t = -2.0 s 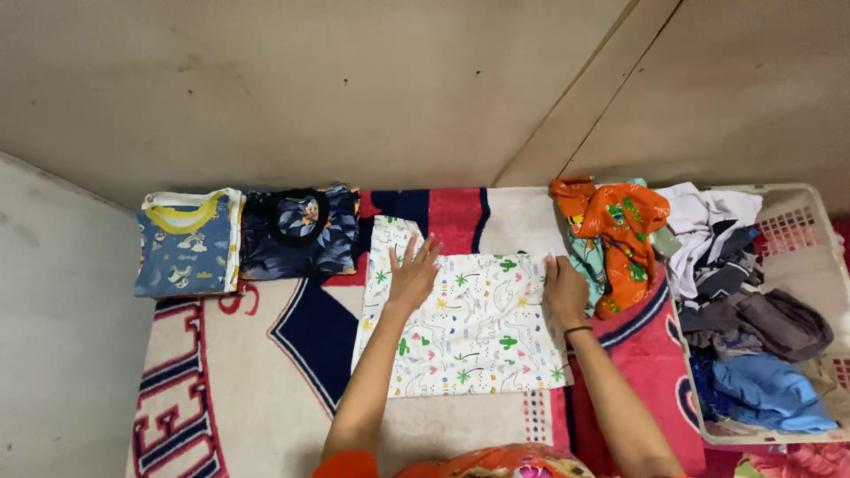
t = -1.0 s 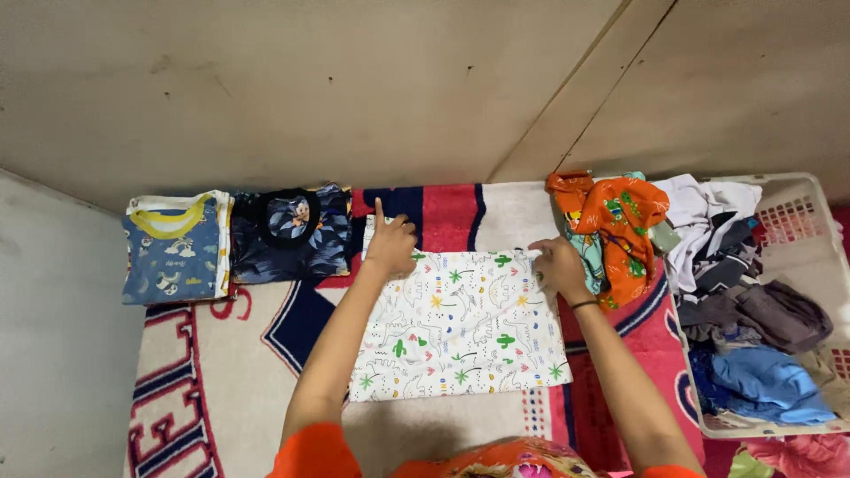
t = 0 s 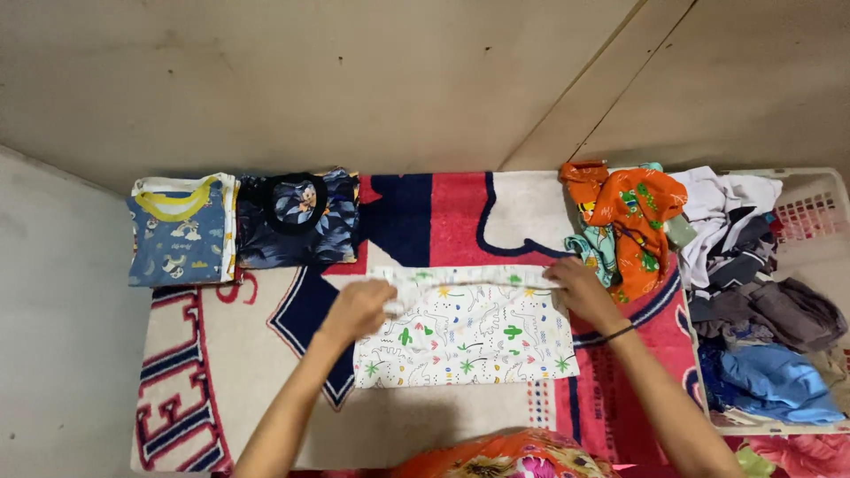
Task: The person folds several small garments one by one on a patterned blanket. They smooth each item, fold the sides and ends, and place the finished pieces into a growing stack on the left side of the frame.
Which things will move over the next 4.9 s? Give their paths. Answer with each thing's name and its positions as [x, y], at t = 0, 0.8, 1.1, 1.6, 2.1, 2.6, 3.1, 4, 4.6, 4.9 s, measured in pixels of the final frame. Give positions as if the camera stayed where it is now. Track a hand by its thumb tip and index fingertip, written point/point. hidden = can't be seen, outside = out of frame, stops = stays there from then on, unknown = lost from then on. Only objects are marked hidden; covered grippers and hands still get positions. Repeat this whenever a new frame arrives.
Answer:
left hand: [384, 305]/[395, 295] [366, 279]/[365, 282] [374, 269]/[371, 279] [371, 276]/[369, 274] [369, 269]/[362, 265] [375, 337]/[371, 313] [370, 341]/[376, 334] [371, 267]/[359, 273] [379, 272]/[366, 281] [382, 287]/[370, 279]
right hand: [556, 291]/[545, 277] [501, 306]/[495, 295] [438, 312]/[432, 307] [435, 308]/[432, 305] [433, 305]/[429, 303] [405, 342]/[415, 336] [407, 340]/[410, 327] [499, 294]/[493, 282] [554, 295]/[552, 295] [557, 306]/[553, 295]

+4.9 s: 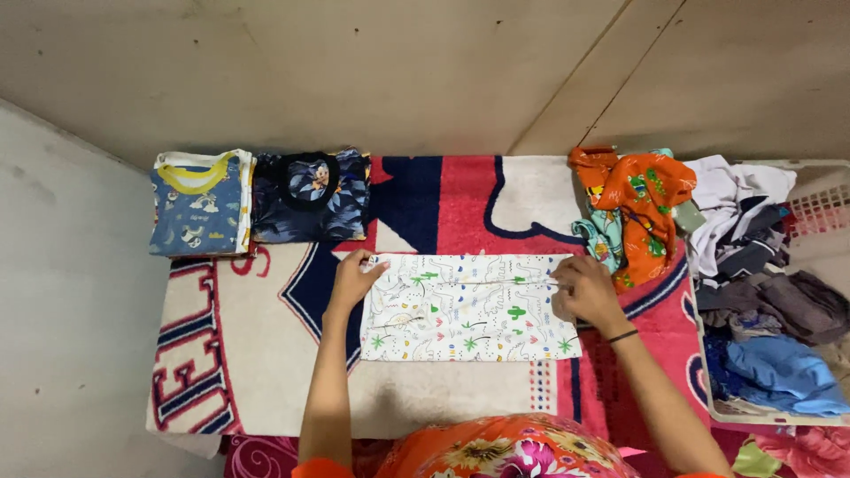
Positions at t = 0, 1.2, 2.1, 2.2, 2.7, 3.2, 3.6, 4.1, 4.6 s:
white shirt with dinosaur and cactus print: [469, 307] [467, 305] [469, 307] [468, 305] [471, 303] [468, 308] [463, 308] [462, 305] [414, 301]
left hand: [387, 265]/[376, 257] [426, 284]/[393, 259] [445, 335]/[438, 332] [445, 332]/[438, 329] [427, 289]/[418, 264] [435, 278]/[414, 258] [573, 279]/[592, 272] [570, 263]/[573, 265] [381, 270]/[377, 278]
right hand: [558, 290]/[555, 279] [472, 287]/[496, 251] [550, 338]/[560, 333] [551, 334]/[559, 330] [553, 297]/[562, 287] [570, 286]/[583, 263] [555, 341]/[582, 335] [543, 338]/[551, 327] [391, 352]/[385, 337]

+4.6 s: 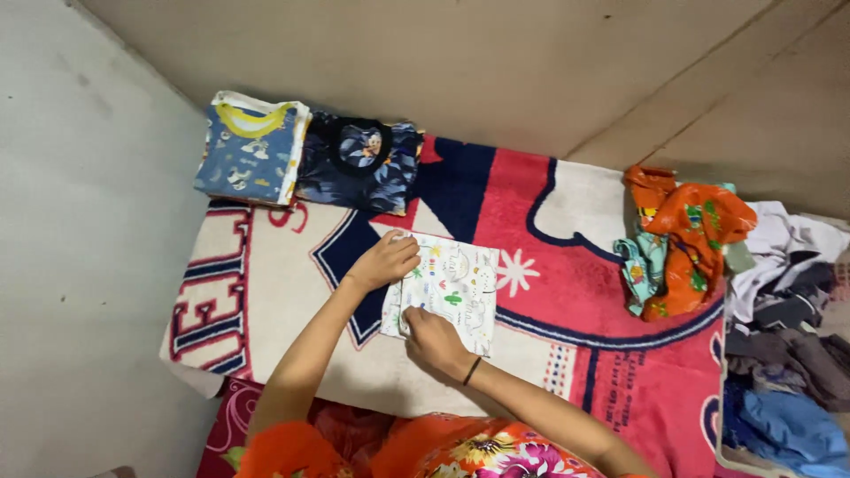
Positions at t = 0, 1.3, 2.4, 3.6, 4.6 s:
white shirt with dinosaur and cactus print: [445, 292] [447, 288] [482, 277] [483, 269] [508, 265]
left hand: [419, 254]/[413, 261] [401, 300]/[394, 279] [438, 226]/[434, 228] [504, 268]/[500, 269] [457, 275]/[445, 261]
right hand: [412, 337]/[408, 321] [481, 266]/[483, 264] [533, 229]/[537, 241] [535, 319]/[471, 338] [561, 280]/[580, 257]

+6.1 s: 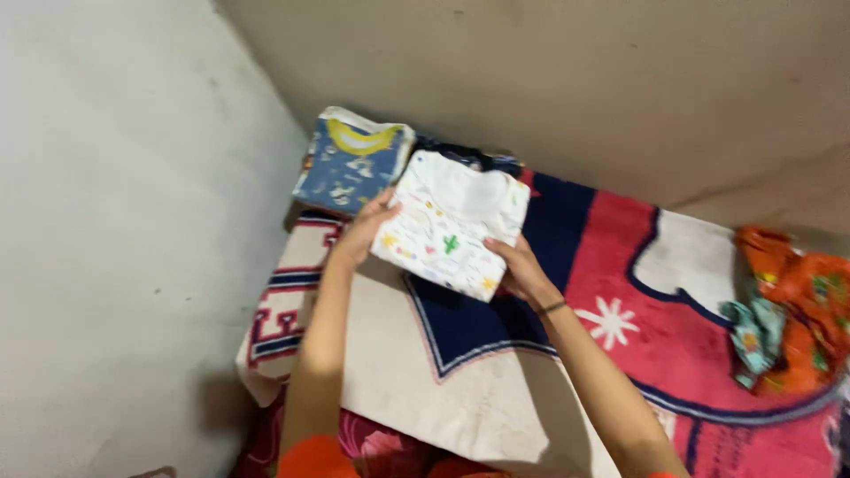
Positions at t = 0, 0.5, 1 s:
white shirt with dinosaur and cactus print: [452, 224] [349, 159] [357, 165]
left hand: [405, 205]/[407, 187] [304, 145]/[303, 142] [303, 167]/[300, 163]
right hand: [479, 236]/[486, 219] [367, 159]/[380, 135] [388, 177]/[396, 158]

